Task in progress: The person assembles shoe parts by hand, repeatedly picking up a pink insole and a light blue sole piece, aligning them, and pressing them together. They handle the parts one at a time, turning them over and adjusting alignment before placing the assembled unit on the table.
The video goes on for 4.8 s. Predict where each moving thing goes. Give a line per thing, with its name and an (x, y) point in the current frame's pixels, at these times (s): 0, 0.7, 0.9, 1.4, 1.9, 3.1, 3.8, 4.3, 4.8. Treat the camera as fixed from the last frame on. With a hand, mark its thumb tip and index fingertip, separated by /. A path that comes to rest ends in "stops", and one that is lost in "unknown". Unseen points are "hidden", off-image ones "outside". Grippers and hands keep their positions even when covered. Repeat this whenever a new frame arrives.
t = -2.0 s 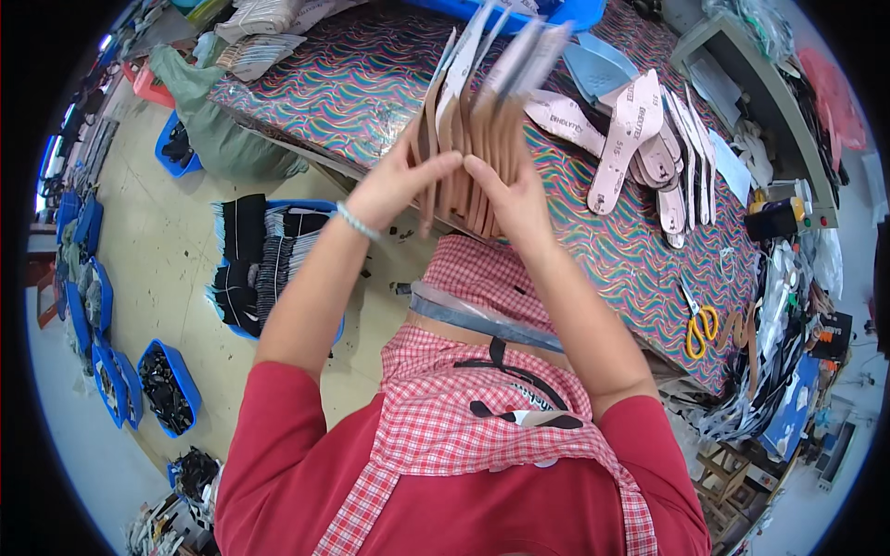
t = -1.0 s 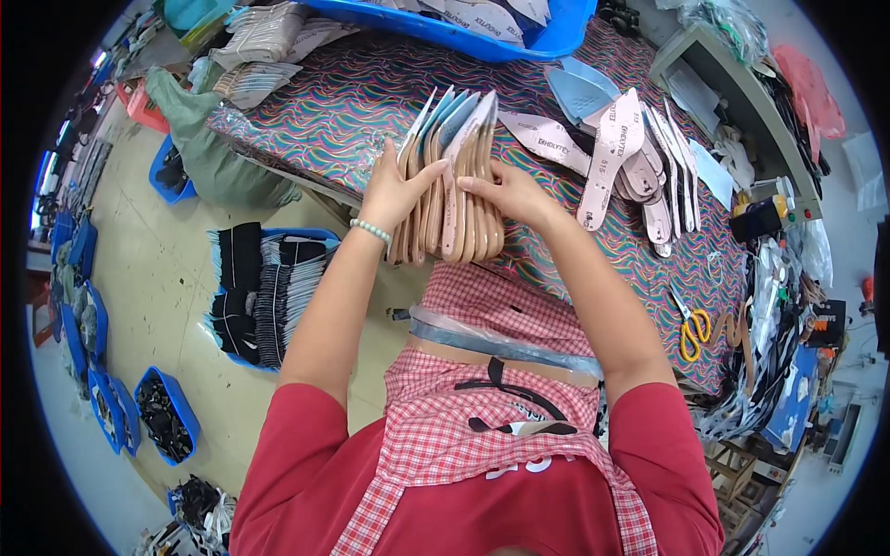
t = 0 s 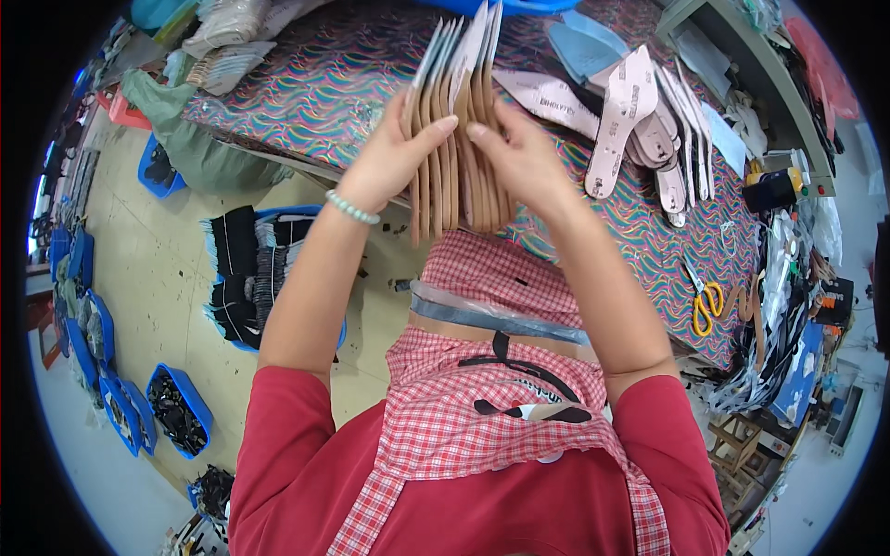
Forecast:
stack of tan-edged insoles: (456, 136) (448, 141) (451, 133) (464, 129) (472, 127) (428, 148) (453, 222) (473, 233) (513, 236)
left hand: (450, 113)/(448, 96) (434, 115)/(383, 83) (420, 89)/(401, 81) (412, 146)/(450, 77) (461, 178)/(485, 86) (351, 138)/(410, 107) (378, 204)/(442, 172) (409, 225)/(479, 179) (446, 220)/(511, 192)
right hand: (470, 127)/(471, 93) (475, 124)/(474, 98) (483, 124)/(478, 100) (468, 172)/(525, 114) (560, 188)/(587, 154) (784, 249)/(782, 241) (789, 255)/(789, 243) (742, 228)/(737, 214) (582, 212)/(577, 195)

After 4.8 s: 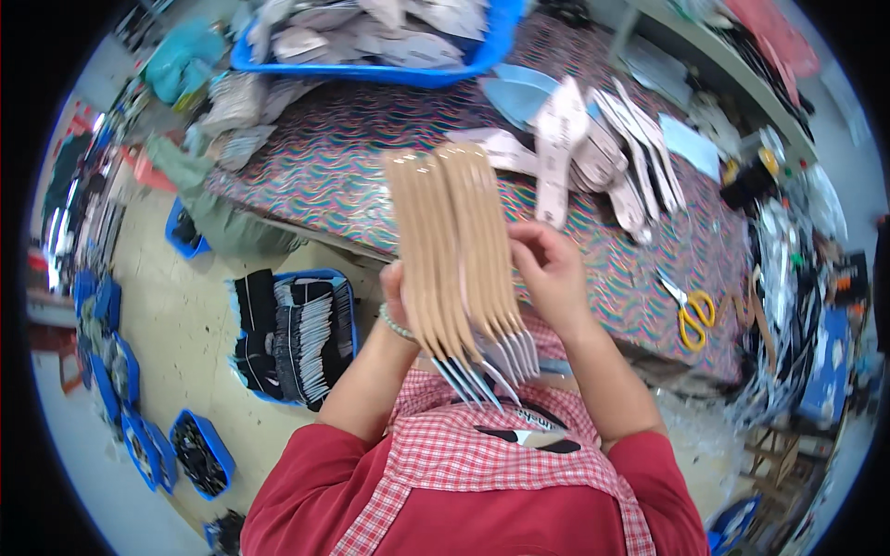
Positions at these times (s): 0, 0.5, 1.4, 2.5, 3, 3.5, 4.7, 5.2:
stack of tan-edged insoles: (456, 271) (422, 284) (329, 236) (197, 106) (232, 98) hidden hidden (226, 100)
pale rubber band: hidden hidden (328, 236) (200, 116) hidden hidden hidden hidden
long glossy pink strip: (495, 359) (495, 359) (495, 359) (495, 359) (495, 359) (495, 359) (449, 324) (398, 312)
left hand: (395, 262)/(453, 235) (416, 302)/(424, 247) (270, 273)/(341, 206) (205, 125)/(210, 77) (220, 100)/(217, 76) (243, 190)/(244, 169) (312, 289)/(339, 270) (249, 271)/(259, 233)
right hand: (510, 241)/(506, 228) (476, 165)/(463, 140) (493, 204)/(401, 212) (494, 241)/(490, 227) (497, 246)/(491, 229) (488, 249)/(488, 235) (733, 480)/(740, 482) (543, 354)/(542, 338)

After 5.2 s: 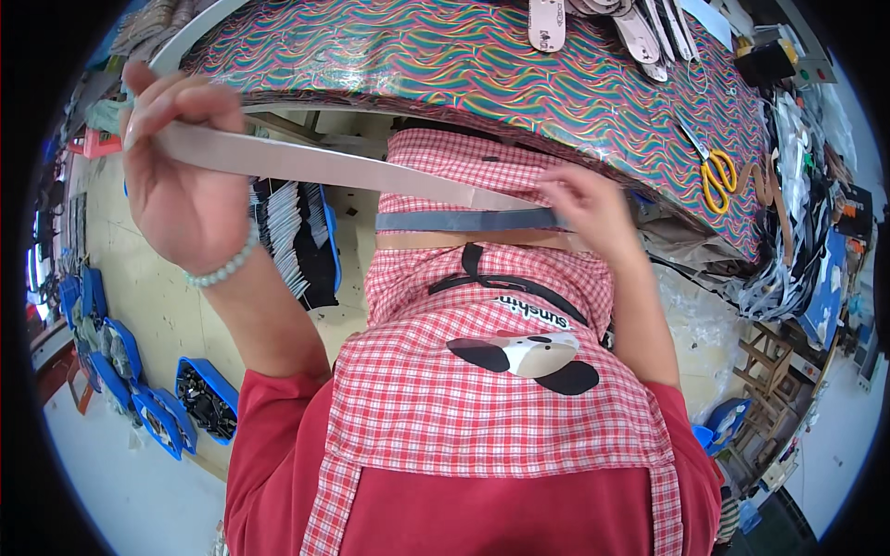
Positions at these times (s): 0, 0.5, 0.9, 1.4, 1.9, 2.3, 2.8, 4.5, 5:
long glossy pink strip: (362, 172) (451, 80) (541, 177) (657, 248) (522, 118) (353, 250) (434, 143) (509, 247) (499, 240)
right hand: (546, 196)/(543, 177) (629, 182)/(634, 162) (695, 212)/(682, 212) (817, 334)/(828, 308) (708, 334)/(755, 242) (580, 323)/(566, 291) (474, 50)/(444, 47) (660, 321)/(656, 319) (532, 270)/(535, 270)

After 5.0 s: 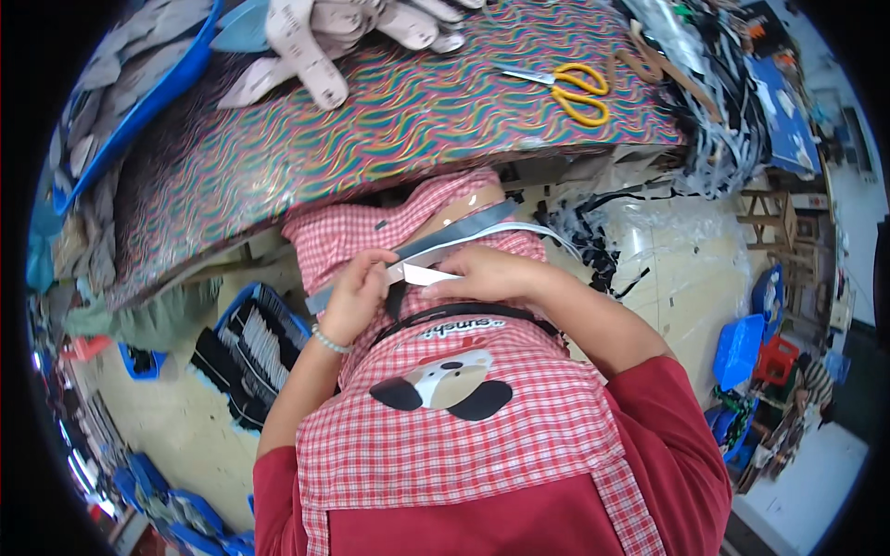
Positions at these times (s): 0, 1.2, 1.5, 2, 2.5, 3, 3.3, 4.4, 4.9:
long glossy pink strip: (424, 275) (297, 253) (343, 302) (347, 222) (326, 283) (414, 184) (418, 201) (431, 244) (398, 182)
pink insole with blue toe pad: (306, 53) (306, 53) (306, 53) (306, 53) (306, 53) (306, 53) (306, 53) (299, 58) (291, 176)
right hand: (434, 296)/(447, 291) (494, 328)/(461, 303) (626, 233)/(590, 207) (627, 173)/(626, 160) (626, 211)/(617, 207) (357, 102)/(325, 152) (390, 131)/(378, 146) (567, 115)/(555, 159) (322, 116)/(320, 113)

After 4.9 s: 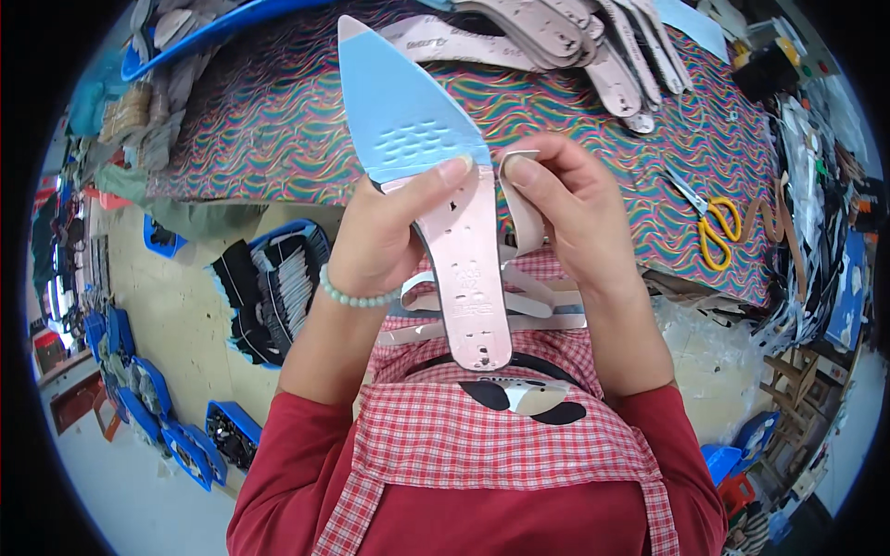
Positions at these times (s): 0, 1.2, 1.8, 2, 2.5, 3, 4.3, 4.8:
long glossy pink strip: (526, 229) (491, 229) (507, 286) (487, 307) (454, 292) (478, 285) (554, 272) (521, 311)
pink insole with blue toe pad: (438, 195) (396, 186) (476, 162) (462, 155) (326, 177) (477, 191) (461, 237) (436, 214)
left hand: (459, 163)/(471, 144) (348, 132)/(431, 89) (497, 171)/(499, 148) (460, 162)/(522, 173) (300, 111)/(339, 128) (438, 184)/(433, 157) (463, 189)/(510, 185) (461, 206)/(472, 199)
right hand: (518, 163)/(513, 153) (514, 215)/(502, 216) (533, 175)/(541, 164) (519, 147)/(514, 111) (481, 229)/(492, 176) (550, 205)/(546, 170) (507, 246)/(512, 233) (485, 245)/(491, 266)

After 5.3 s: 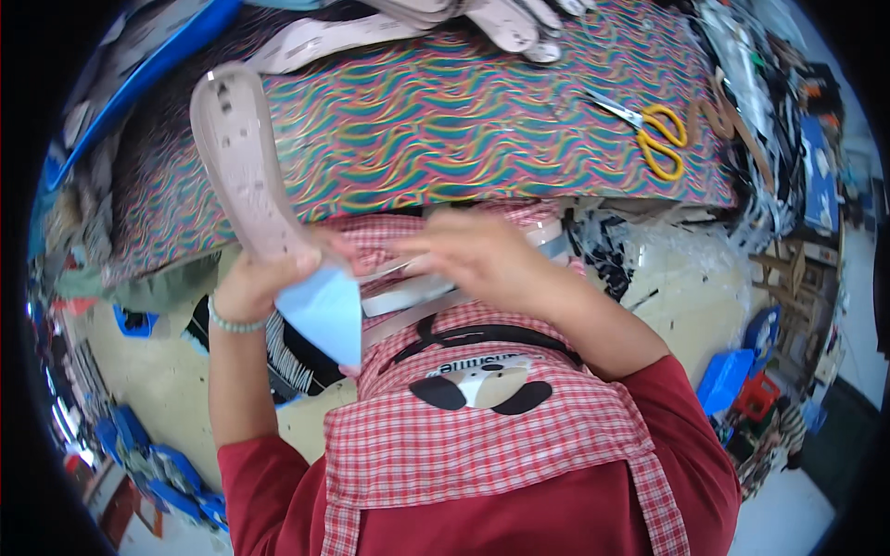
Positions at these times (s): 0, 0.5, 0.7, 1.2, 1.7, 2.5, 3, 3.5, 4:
long glossy pink strip: (410, 292) (428, 270) (400, 228) (416, 278) (343, 199) (438, 184) (435, 186) (427, 159) (409, 116)
pink insole with blue toe pad: (278, 229) (333, 175) (299, 191) (317, 173) (322, 277) (185, 170) stops
yellow-handled scissors: (647, 131) (585, 172) (463, 239) (584, 123) (623, 103) stops
stack of pink and blue insoles: (424, 10) (424, 10) (424, 10) (424, 10) (424, 10) (424, 10) outside (347, 38) (351, 16)
pink insole with blue toe pad: hidden hidden hidden hidden hidden outside outside (327, 27) (352, 19)
left hand: (309, 253)/(345, 238) (314, 150)/(352, 126) (277, 159)/(309, 126) (329, 162)/(373, 141) (118, 379)/(141, 162) (358, 11)/(321, 13) outside (332, 15)/(281, 11) outside
right hand: (445, 245)/(422, 219) (588, 194)/(593, 134) (451, 298)/(446, 189) (591, 141)/(598, 103) (407, 249)/(415, 261) (489, 18)/(485, 8) (436, 56)/(409, 41) outside outside

